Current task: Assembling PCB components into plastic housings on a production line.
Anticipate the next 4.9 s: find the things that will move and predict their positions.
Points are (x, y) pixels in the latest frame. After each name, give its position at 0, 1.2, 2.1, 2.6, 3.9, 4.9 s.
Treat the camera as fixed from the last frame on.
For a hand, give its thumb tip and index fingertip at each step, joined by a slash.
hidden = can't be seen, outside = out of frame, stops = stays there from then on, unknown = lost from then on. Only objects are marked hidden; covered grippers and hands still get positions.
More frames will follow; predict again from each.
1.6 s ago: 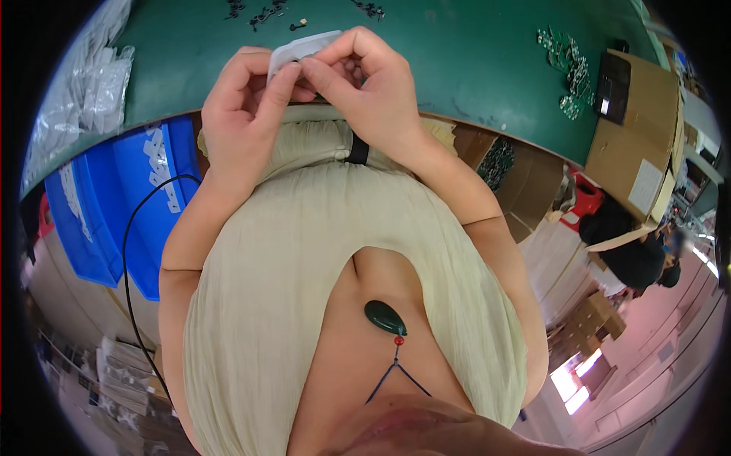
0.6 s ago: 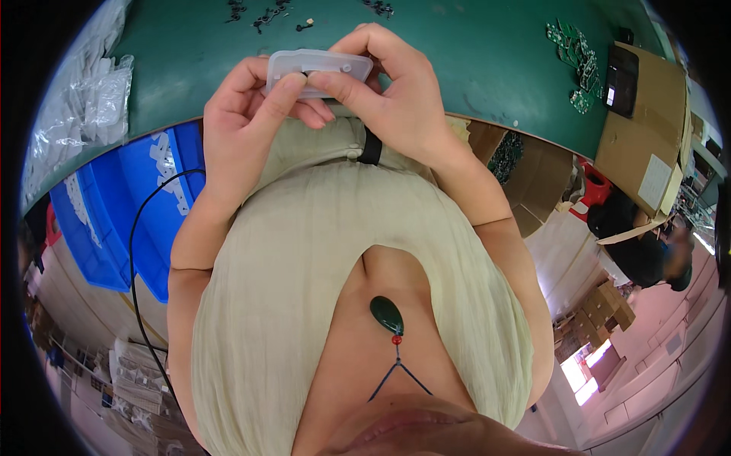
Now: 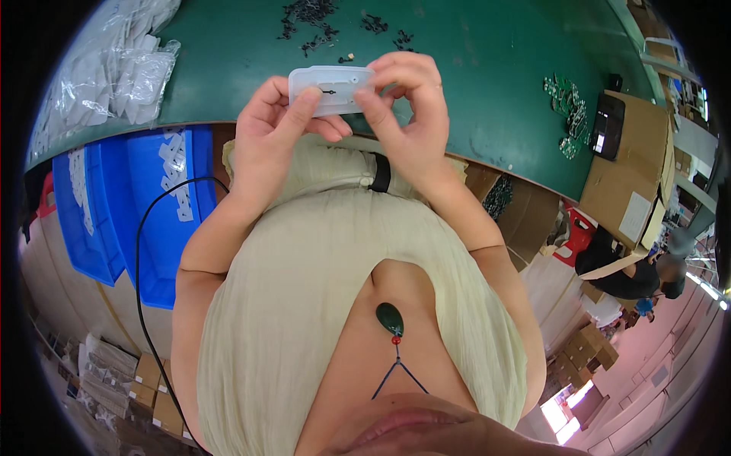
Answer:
translucent white plastic cover: (331, 90) (368, 48) (380, 76) (354, 95) hidden hidden
small black plastic pin: (329, 92) (370, 54) hidden hidden hidden hidden
left hand: (317, 90)/(320, 92) (359, 57)/(353, 59) (369, 84)/(366, 83) (343, 97)/(340, 100) (192, 153)/(193, 155) (144, 37)/(144, 24)
right hand: (358, 91)/(365, 79) (377, 58)/(376, 50) (379, 80)/(390, 60) (354, 96)/(365, 85) (342, 66)/(335, 71) outside

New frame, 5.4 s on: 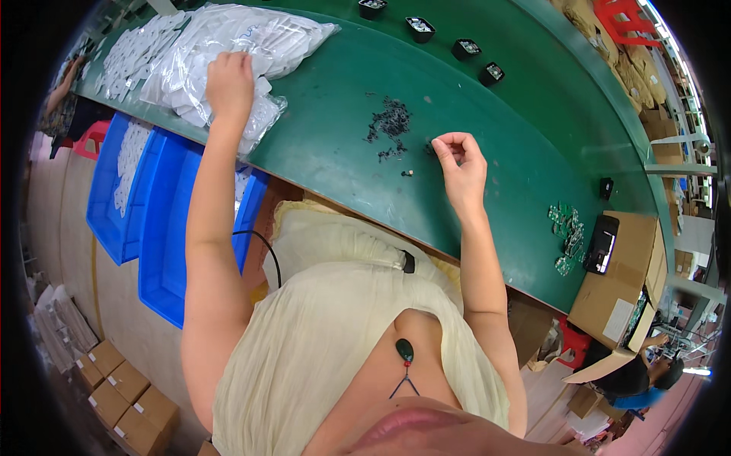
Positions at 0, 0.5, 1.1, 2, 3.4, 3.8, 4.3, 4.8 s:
translucent white plastic cover: hidden (380, 173) (419, 192) (416, 180) (421, 183) (418, 188) (405, 202) (193, 170)
small black plastic pin: hidden (404, 162) (433, 171) (410, 189) (413, 188) (414, 190) (394, 200) (191, 172)
left hand: (251, 57)/(247, 59) (371, 147)/(377, 141) (419, 197)/(426, 180) (407, 195)/(412, 178) (413, 190)/(411, 185) (408, 187)/(406, 185) (382, 197)/(391, 194) (182, 180)/(186, 176)
right hand: (436, 142)/(441, 141) (410, 163)/(415, 157) (443, 172)/(448, 174) (419, 190)/(425, 193) (417, 196)/(429, 201) (423, 194)/(441, 183) (399, 206)/(413, 203) (459, 159)/(468, 152)

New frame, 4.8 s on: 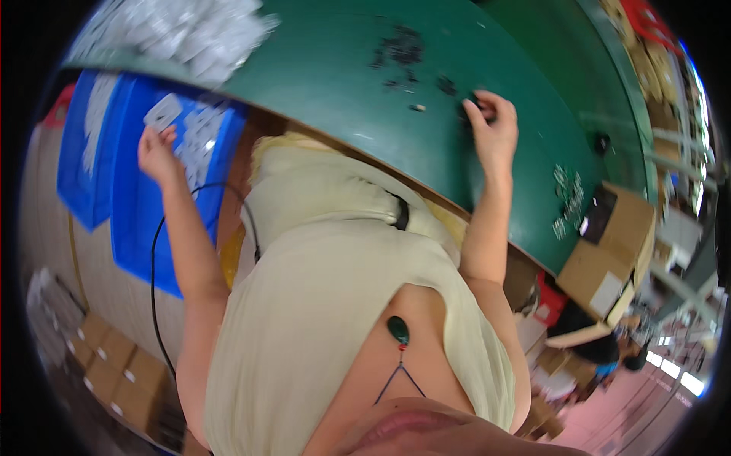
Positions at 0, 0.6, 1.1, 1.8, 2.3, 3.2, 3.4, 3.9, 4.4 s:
translucent white plastic cover: hidden hidden hidden hidden (342, 48) (406, 114) (413, 127) stops
left hand: (151, 127)/(156, 121) (213, 148)/(214, 152) (167, 48)/(167, 35) outside (327, 41)/(335, 40) (386, 110)/(398, 104) (398, 131)/(409, 124) (404, 135)/(409, 130) (397, 131)/(407, 106)
right hand: (470, 103)/(480, 96) (467, 107)/(471, 107) (460, 101)/(466, 103) (488, 98)/(491, 92) (483, 104)/(482, 91) (425, 130)/(430, 117) (423, 133)/(437, 117) (418, 135)/(429, 131) (425, 129)/(436, 132)

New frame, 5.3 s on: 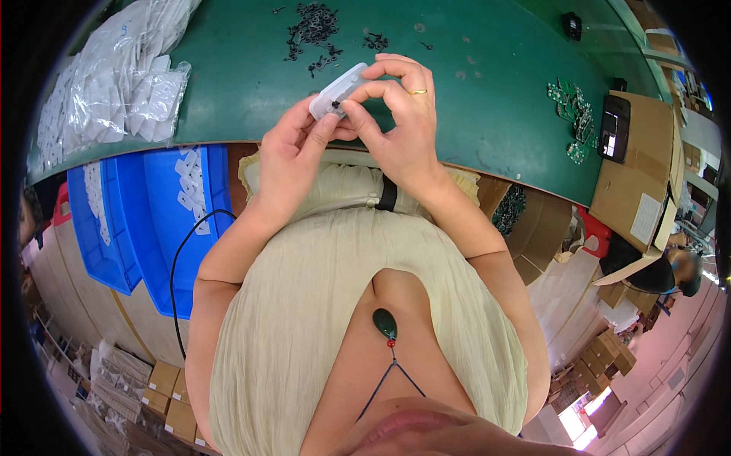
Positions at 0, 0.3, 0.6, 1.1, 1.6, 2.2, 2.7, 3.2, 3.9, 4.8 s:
translucent white plastic cover: (339, 93) (339, 96) (346, 106) (283, 127) (179, 175) hidden hidden hidden hidden hidden
small black plastic pin: (336, 104) (335, 107) (340, 115) (275, 130) hidden hidden hidden hidden hidden hidden
translucent white plastic cover: hidden hidden hidden hidden hidden hidden hidden hidden (325, 58) (346, 87)
small black plastic pin: hidden hidden hidden hidden hidden hidden hidden (412, 62) (365, 78) (356, 80)
left hand: (335, 115)/(338, 95) (332, 111)/(337, 94) (333, 118)/(343, 104) (247, 130)/(247, 109) (163, 179)/(165, 179) (149, 166)/(143, 167) (172, 41)/(170, 37) (158, 48)/(155, 47) (346, 91)/(337, 83) (328, 86)/(333, 83)
right hand: (349, 106)/(361, 99) (347, 109)/(365, 98) (350, 113)/(367, 87) (324, 127)/(332, 116) (432, 46)/(441, 43) (428, 50)/(431, 47) (427, 61)/(432, 58) (420, 57)/(424, 58) (371, 71)/(367, 71) (364, 85)/(370, 79)

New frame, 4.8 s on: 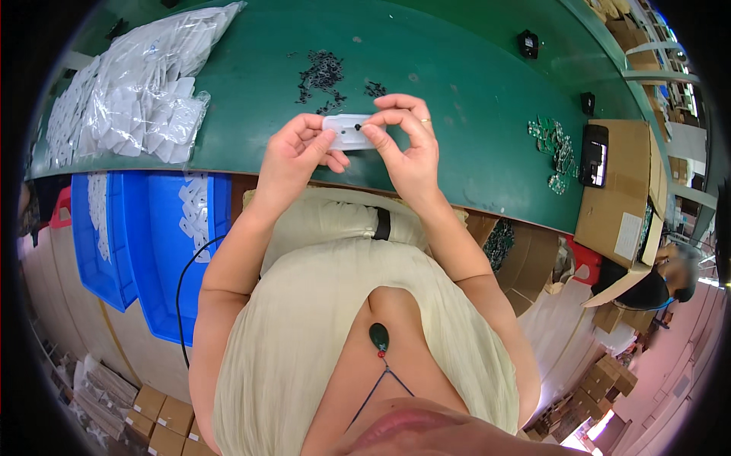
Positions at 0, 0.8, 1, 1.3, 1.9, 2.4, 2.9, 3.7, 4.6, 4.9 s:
translucent white plastic cover: (348, 132) (353, 128) (355, 127) (352, 130) (352, 146) (154, 161) (175, 231) hidden hidden hidden
small black plastic pin: (358, 127) (352, 135) (349, 134) (347, 138) (343, 148) hidden hidden hidden hidden hidden
left hand: (333, 131)/(337, 128) (344, 142)/(346, 129) (348, 144)/(348, 130) (344, 143)/(342, 138) (336, 149)/(340, 144) (147, 180)/(152, 170) (192, 213)/(194, 213) (182, 215)/(176, 216) (188, 118)/(189, 105) (191, 84)/(179, 80)
right hand: (364, 131)/(370, 126) (362, 137)/(373, 135) (360, 135)/(369, 133) (353, 140)/(366, 140) (352, 151)/(363, 137) (357, 311)/(340, 341) (359, 442)/outside (395, 131)/(393, 123) (406, 100)/(406, 92) (398, 108)/(395, 101)

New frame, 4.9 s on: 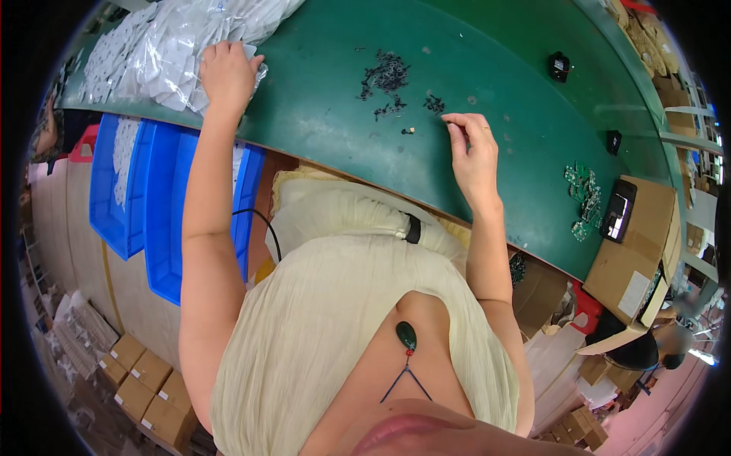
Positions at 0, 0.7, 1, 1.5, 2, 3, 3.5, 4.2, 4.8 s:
translucent white plastic cover: hidden (292, 54) (376, 115) (410, 166) (406, 169) (441, 133) (455, 127) (496, 154) (492, 139)
small black plastic pin: hidden hidden (418, 128) (421, 142) (423, 141) hidden hidden (487, 159) (473, 143)
left hand: (254, 50)/(242, 42) (272, 41)/(274, 46) (361, 93)/(364, 94) (415, 142)/(422, 133) (412, 139)/(419, 130) (424, 130)/(422, 125) (433, 132)/(437, 128) (484, 163)/(487, 159) (483, 152)/(490, 148)
right hand: (454, 125)/(452, 118) (448, 132)/(445, 126) (435, 132)/(432, 117) (436, 145)/(445, 121) (438, 148)/(443, 145) (480, 132)/(489, 141) (470, 150)/(475, 155) (492, 163)/(500, 166) (497, 150)/(492, 153)

